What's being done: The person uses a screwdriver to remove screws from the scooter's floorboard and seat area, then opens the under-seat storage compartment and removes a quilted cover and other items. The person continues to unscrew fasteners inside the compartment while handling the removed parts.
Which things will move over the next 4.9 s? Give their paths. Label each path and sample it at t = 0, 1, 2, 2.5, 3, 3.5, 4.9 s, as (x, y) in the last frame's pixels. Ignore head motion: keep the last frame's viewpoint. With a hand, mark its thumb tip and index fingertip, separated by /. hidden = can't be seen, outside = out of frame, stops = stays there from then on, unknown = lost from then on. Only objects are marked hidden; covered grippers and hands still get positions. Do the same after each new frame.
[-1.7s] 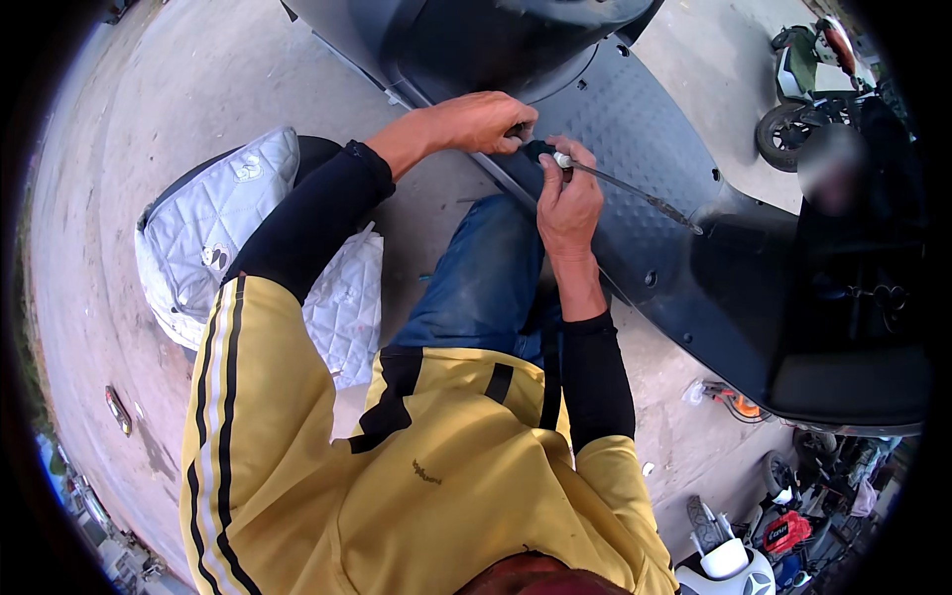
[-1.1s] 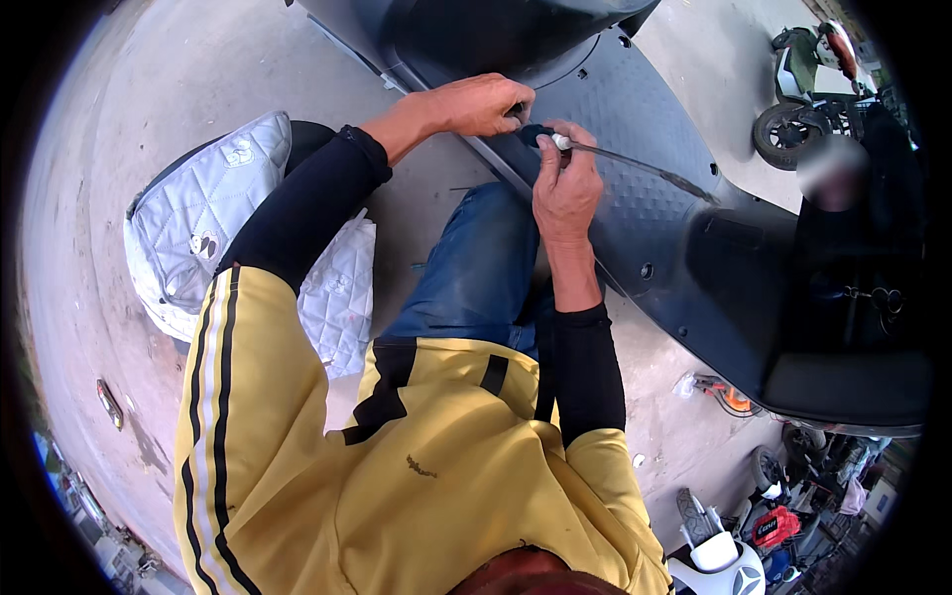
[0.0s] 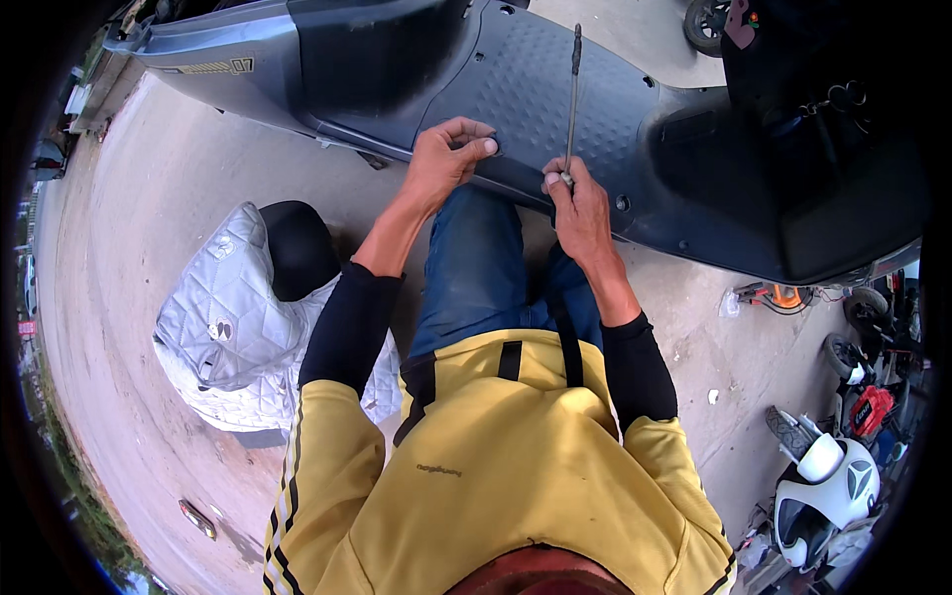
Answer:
long screwdriver with dark green handle: (571, 137) (656, 239) (659, 255) (667, 272) (691, 298) (685, 285) (687, 288)
small round dark plastic cap: (492, 140) (600, 239) (599, 186) hidden hidden hidden hidden
left hand: (496, 143)/(492, 136) (596, 230)/(594, 231) (616, 187)/(614, 180) (603, 204)/(615, 201) (609, 201)/(618, 195) stops
right hand: (550, 174)/(550, 172) (612, 249)/(608, 240) (623, 269)/(622, 263) (643, 290)/(628, 278) (659, 271)/(665, 263) stops

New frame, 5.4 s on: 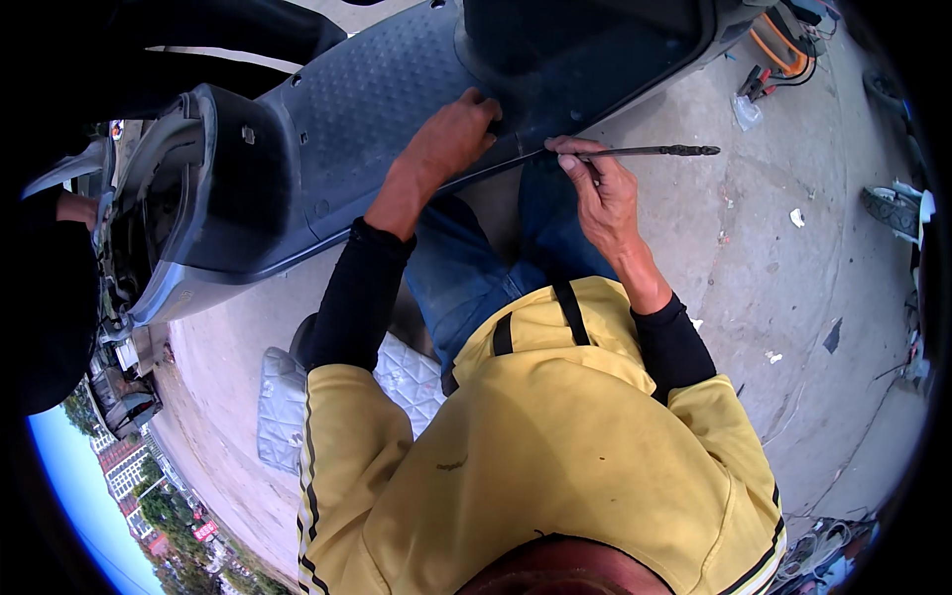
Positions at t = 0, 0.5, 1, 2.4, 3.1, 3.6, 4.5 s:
long screwdriver with dark green handle: (619, 152) (615, 151) (613, 146) (631, 185) (634, 177) (634, 177) (640, 160)
left hand: (489, 137)/(492, 117) (487, 136)/(491, 119) (487, 136)/(493, 117) (489, 135)/(488, 115) (483, 124)/(487, 115) (475, 118)/(490, 113) (485, 117)/(491, 112)
right hand: (567, 156)/(561, 147) (560, 155)/(553, 143) (557, 150)/(550, 141) (575, 186)/(580, 179) (581, 176)/(586, 167) (584, 175)/(589, 166) (584, 158)/(592, 149)

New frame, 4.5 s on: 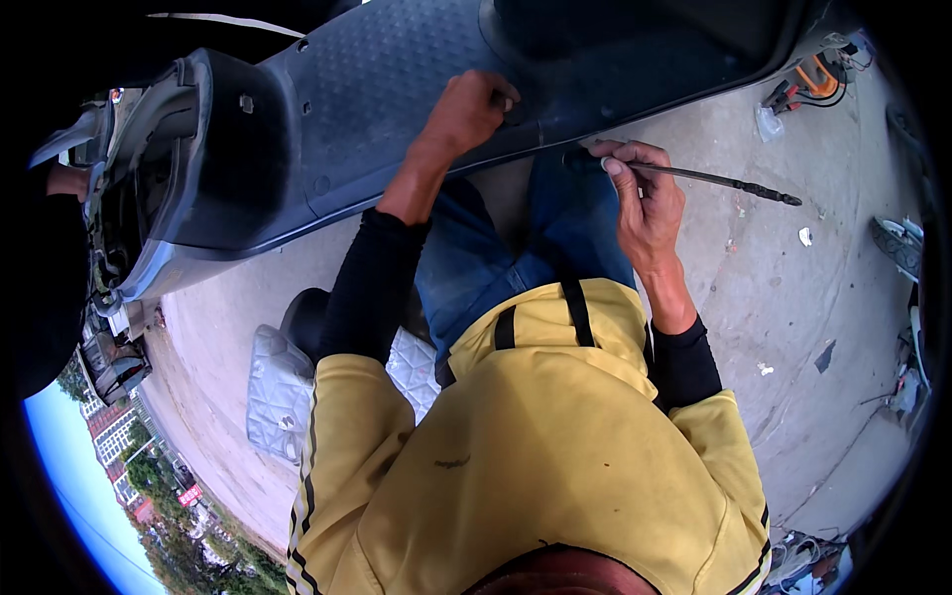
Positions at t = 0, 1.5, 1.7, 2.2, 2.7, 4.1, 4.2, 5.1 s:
long screwdriver with dark green handle: (669, 170) (554, 121) (550, 109) (547, 96) (545, 93) (531, 103) (534, 104) (580, 179)
small round dark plastic cap: (500, 100) (505, 129) (505, 136) (506, 126) (512, 123) (515, 120) (516, 121) (505, 121)
left hand: (504, 99)/(511, 94) (491, 128)/(495, 131) (496, 133)/(498, 133) (507, 133)/(499, 120) (507, 127)/(501, 114) (506, 122)/(492, 114) (510, 123)/(497, 117) (513, 121)/(500, 116)
right hand: (610, 159)/(620, 150) (521, 139)/(525, 130) (518, 128)/(524, 122) (523, 116)/(528, 115) (528, 114)/(531, 113) (530, 115)/(532, 109) (532, 116)/(533, 110) (587, 214)/(577, 160)

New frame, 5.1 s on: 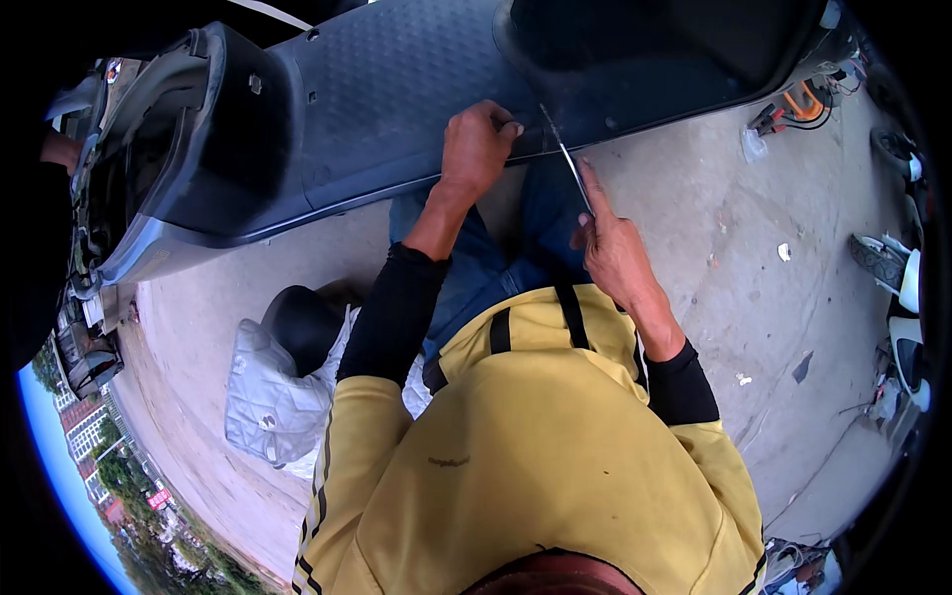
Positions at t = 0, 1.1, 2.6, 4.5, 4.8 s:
long screwdriver with dark green handle: (580, 186) (550, 224) (578, 73) (507, 62) (518, 64)
left hand: (517, 127)/(504, 122) (511, 129)/(498, 120) (446, 94)/(460, 109) (401, 7)/(413, 6) outside
right hand: (585, 219)/(579, 167) (547, 226)/(541, 194) (540, 87)/(536, 91) (508, 73)/(505, 57) (512, 67)/(508, 54)

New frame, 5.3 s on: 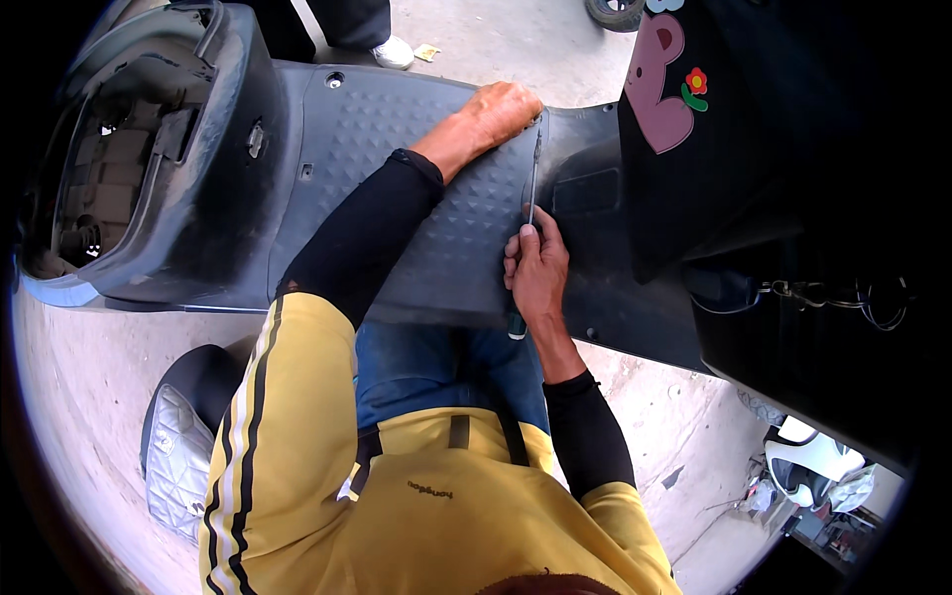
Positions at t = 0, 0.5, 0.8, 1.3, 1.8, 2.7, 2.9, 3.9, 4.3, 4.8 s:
long screwdriver with dark green handle: (530, 223) (531, 222) (532, 223) (575, 138) (605, 93) (600, 74) (569, 65) (451, 159) stops
small round dark plastic cap: (513, 114) (527, 117) (534, 118) hidden hidden hidden (533, 119) stops
small round dark plastic cap: hidden hidden hidden hidden hidden hidden (468, 108) (332, 110) (335, 95) (340, 79)
left hand: (524, 115)/(525, 115) (529, 114)/(530, 111) (529, 118)/(532, 112) (536, 119)/(538, 112) (535, 111)/(541, 111) (524, 71)/(519, 73) (468, 80)/(479, 83) (323, 119)/(328, 112) (326, 109)/(327, 107) (331, 83)/(332, 84)
right hand: (526, 226)/(522, 207) (525, 225)/(523, 208) (527, 225)/(522, 209) (549, 157)/(547, 154) (585, 90)/(589, 85) (580, 80)/(578, 78) (560, 71)/(559, 66) (451, 153)/(452, 142) stops

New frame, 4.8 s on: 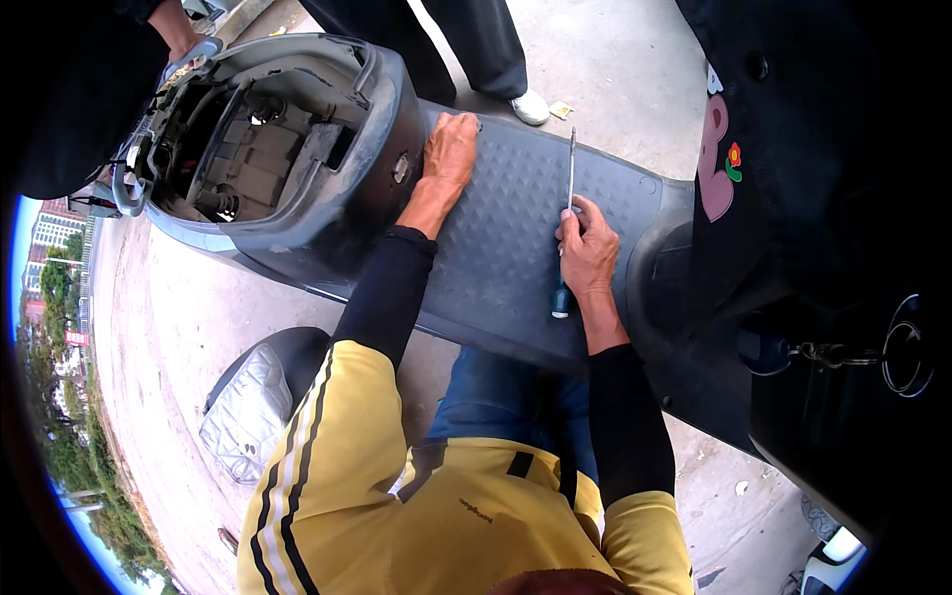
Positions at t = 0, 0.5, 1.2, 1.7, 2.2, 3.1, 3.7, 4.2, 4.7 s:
long screwdriver with dark green handle: (570, 213) (569, 212) (570, 212) (572, 213) (572, 214) (572, 216) (597, 113) (504, 58) (494, 64)
left hand: (470, 129)/(470, 130) (476, 130)/(472, 125) (474, 132)/(472, 128) (476, 133)/(471, 125) (477, 136)/(472, 129) (472, 128)/(477, 123) (468, 159)/(473, 136) (474, 155)/(478, 134) (463, 154)/(462, 145)
right hand: (568, 211)/(571, 200) (568, 212)/(571, 199) (569, 211)/(572, 200) (570, 210)/(572, 200) (568, 212)/(570, 202) (571, 212)/(573, 202) (582, 110)/(582, 106) (488, 64)/(485, 64) (479, 70)/(475, 71)

